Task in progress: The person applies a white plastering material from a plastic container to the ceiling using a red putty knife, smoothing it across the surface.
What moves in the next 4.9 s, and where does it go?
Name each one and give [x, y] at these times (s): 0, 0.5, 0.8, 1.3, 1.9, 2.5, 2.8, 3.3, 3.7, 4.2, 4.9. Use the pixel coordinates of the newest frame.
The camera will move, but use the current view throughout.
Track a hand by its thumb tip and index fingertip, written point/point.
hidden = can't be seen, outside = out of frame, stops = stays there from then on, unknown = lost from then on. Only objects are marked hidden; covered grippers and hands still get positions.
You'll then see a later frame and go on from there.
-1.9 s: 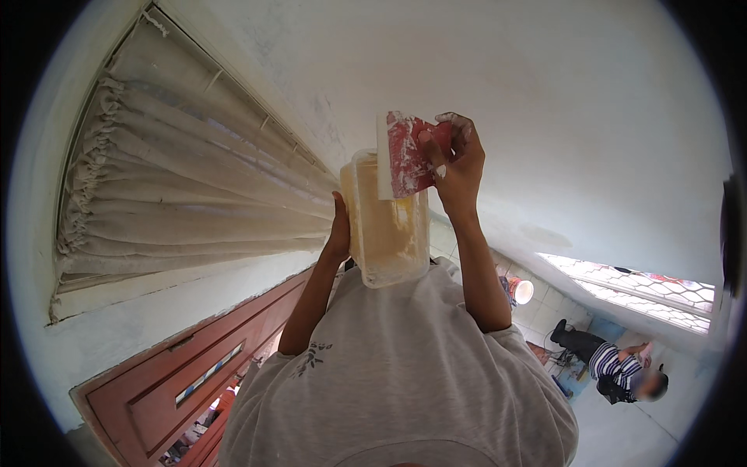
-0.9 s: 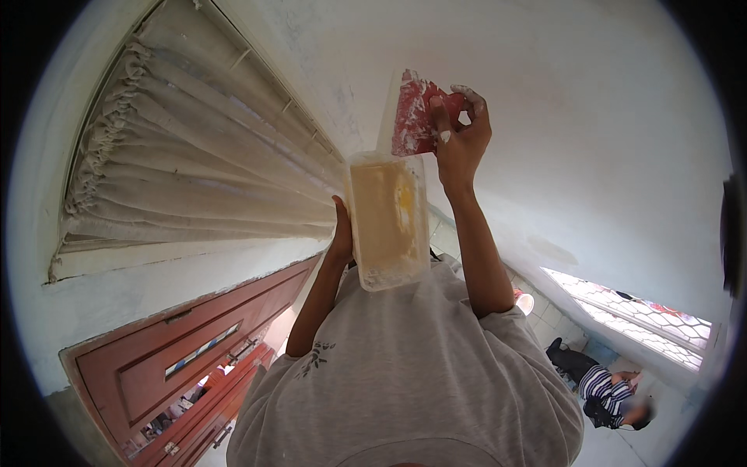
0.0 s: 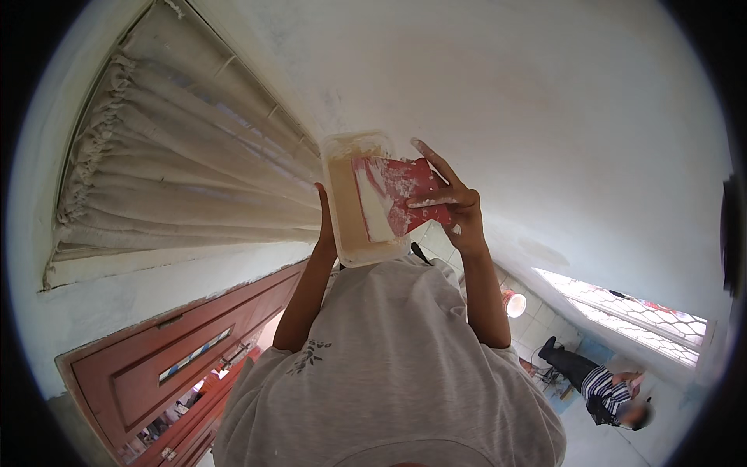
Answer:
red putty knife: [399, 196] [414, 186] [426, 160] [406, 159] [403, 160] [408, 128] [407, 122] [406, 115] [423, 118] [405, 182] [425, 157]
clear plastic plaster container: [363, 200] [371, 199] [379, 204] [385, 214] [384, 216] [383, 221] [382, 223] [378, 222] [363, 207] [375, 199] [388, 214]
left hand: [317, 184]/[359, 176] [326, 180]/[372, 176] [328, 181]/[375, 179] [338, 184]/[379, 181] [333, 185]/[375, 183] unknown
right hand: [440, 214]/[417, 198] [441, 202]/[432, 185] [452, 159]/[447, 150] [416, 140]/[428, 114] [410, 144]/[429, 120] [415, 114]/[439, 96] [418, 108]/[442, 92] [419, 103]/[446, 92] [445, 142]/[446, 117] [439, 215]/[420, 190] [440, 161]/[453, 132]

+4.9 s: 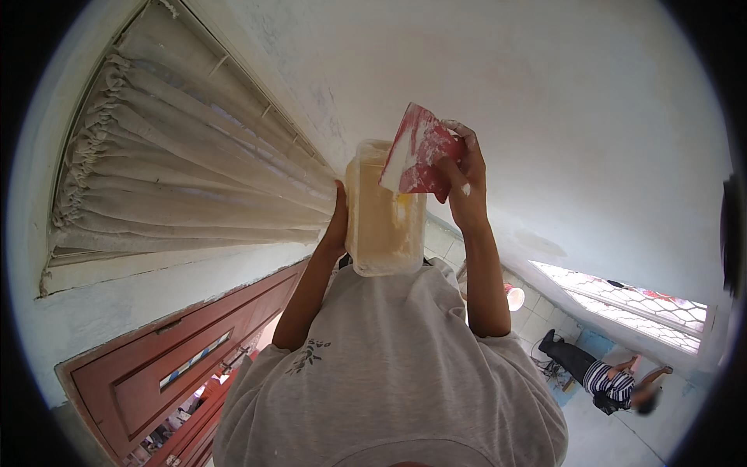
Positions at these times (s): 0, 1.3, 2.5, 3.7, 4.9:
red putty knife: [421, 152] [401, 181] [445, 112] [428, 146] [446, 130]
clear plastic plaster container: [385, 210] [382, 214] [367, 221] [370, 187] [377, 203]
left hand: [337, 182]/[376, 182] [331, 182]/[374, 180] [320, 196]/[362, 189] [323, 177]/[368, 172] [340, 174]/[375, 179]
right hand: [436, 154]/[448, 126] [408, 159]/[423, 150] [466, 107]/[484, 100] [449, 184]/[448, 158] [462, 122]/[461, 102]

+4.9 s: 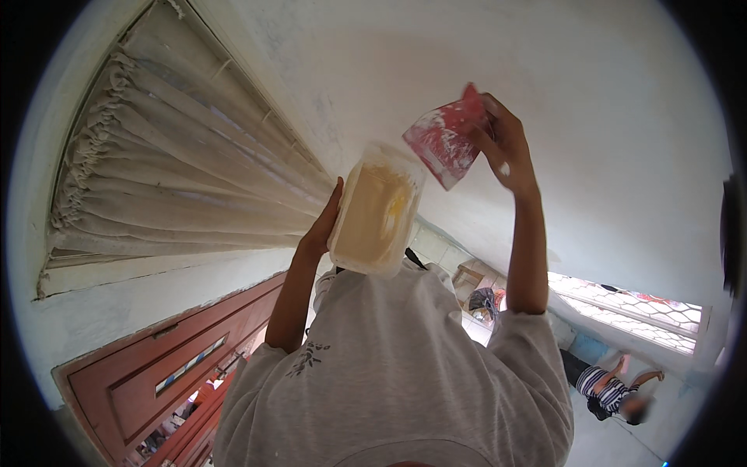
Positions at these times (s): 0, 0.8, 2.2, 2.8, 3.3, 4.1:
red putty knife: [446, 139] [413, 163] [458, 149] [427, 157] [424, 158] [416, 163]
clear plastic plaster container: [376, 210] [362, 234] [371, 190] [382, 200] stops
left hand: [339, 181]/[374, 186] [336, 193]/[366, 210] [324, 175]/[366, 168] [332, 191]/[362, 181] [333, 194]/[361, 182] [335, 196]/[360, 181]
right hand: [462, 132]/[461, 113] [398, 152]/[409, 132] [460, 179]/[473, 168] [446, 166]/[445, 168] [444, 169]/[443, 167] [437, 171]/[435, 168]

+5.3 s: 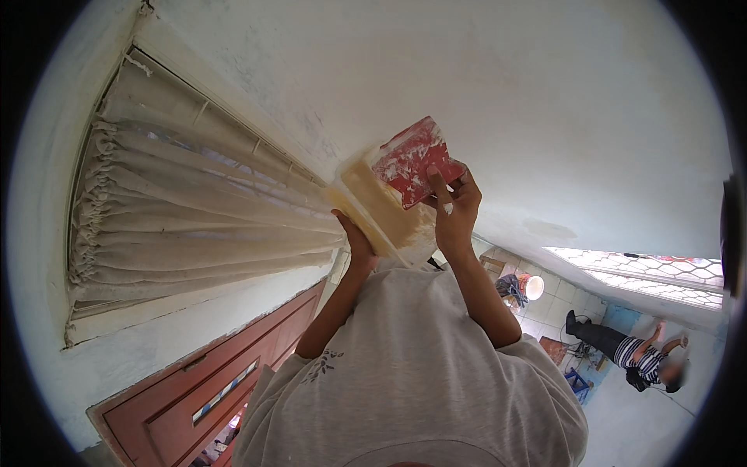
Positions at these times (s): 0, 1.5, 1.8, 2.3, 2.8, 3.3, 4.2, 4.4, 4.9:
red putty knife: [416, 161] [383, 143] [287, 59] outside outside outside outside outside outside
clear plastic plaster container: [379, 209] [352, 200] [329, 206] [330, 203] [337, 186] [324, 192] stops
left hand: [332, 212]/[358, 192] [303, 222]/[324, 200] [287, 236]/[304, 212] [288, 228]/[307, 205] [295, 210]/[316, 186] [288, 220]/[306, 197] [285, 218]/[305, 193] unknown
right hand: [435, 167]/[434, 165] [405, 148]/[392, 141] [320, 63]/[303, 63] [453, 4]/outside outside outside outside outside outside

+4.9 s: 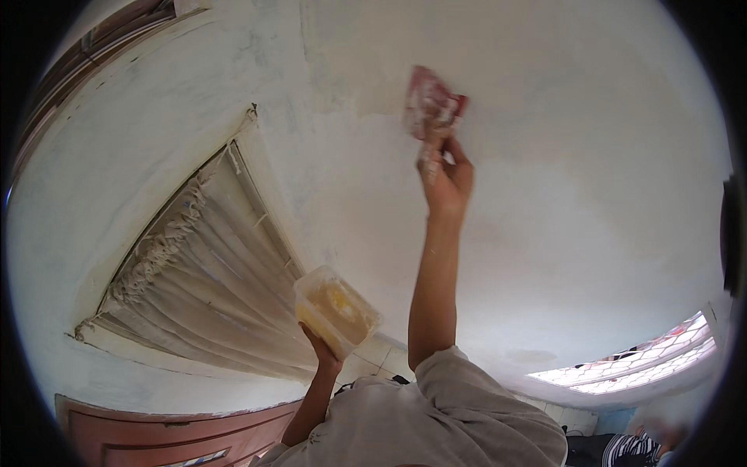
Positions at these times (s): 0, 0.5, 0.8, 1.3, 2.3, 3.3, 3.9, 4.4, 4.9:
red putty knife: [433, 105] [369, 116] [493, 121] [417, 101] [410, 209] [383, 104] [382, 170] [395, 227] [373, 300]
right hand: [453, 136]/[438, 111] [391, 133]/[378, 117] [495, 164]/[482, 133] [440, 129]/[428, 110] [437, 227]/[428, 210] [394, 136]/[368, 106] [386, 194]/[367, 167] [389, 243]/[380, 227] [393, 292]/[391, 299]

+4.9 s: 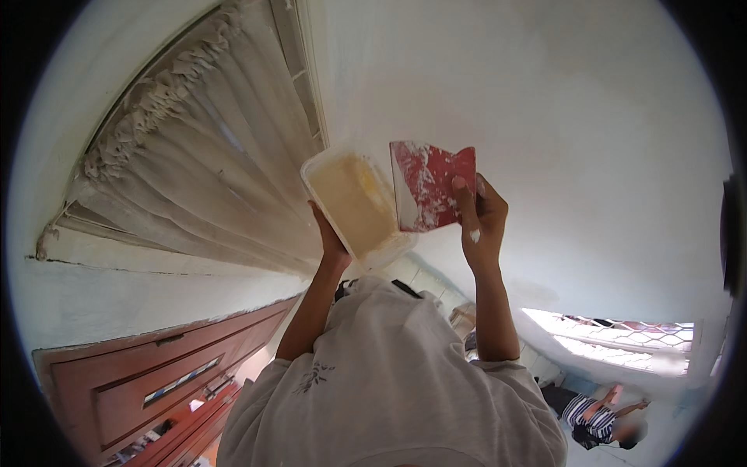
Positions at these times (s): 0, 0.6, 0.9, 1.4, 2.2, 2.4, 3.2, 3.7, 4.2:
red putty knife: [431, 184] [461, 232] [451, 227] [413, 244] [416, 245] [438, 232] [413, 222] [421, 221] [427, 228]
clear plastic plaster container: [356, 205] [387, 222] [405, 231] [404, 230] [398, 238] [402, 240] [406, 238] [406, 235] [405, 227]
left hand: [314, 204]/[342, 186] [351, 212]/[382, 207] [366, 212]/[398, 206] [361, 218]/[388, 212] [369, 229]/[386, 225] [367, 222]/[389, 212] [366, 219]/[389, 212] [386, 225]/[394, 211] [368, 215]/[397, 205]
right hand: [460, 178]/[450, 187] [476, 235]/[471, 237] [457, 236]/[457, 221] [419, 248]/[415, 235] [427, 259]/[425, 242] [438, 245]/[438, 226] [424, 241]/[424, 221] [427, 235]/[425, 216] [434, 229]/[439, 227]

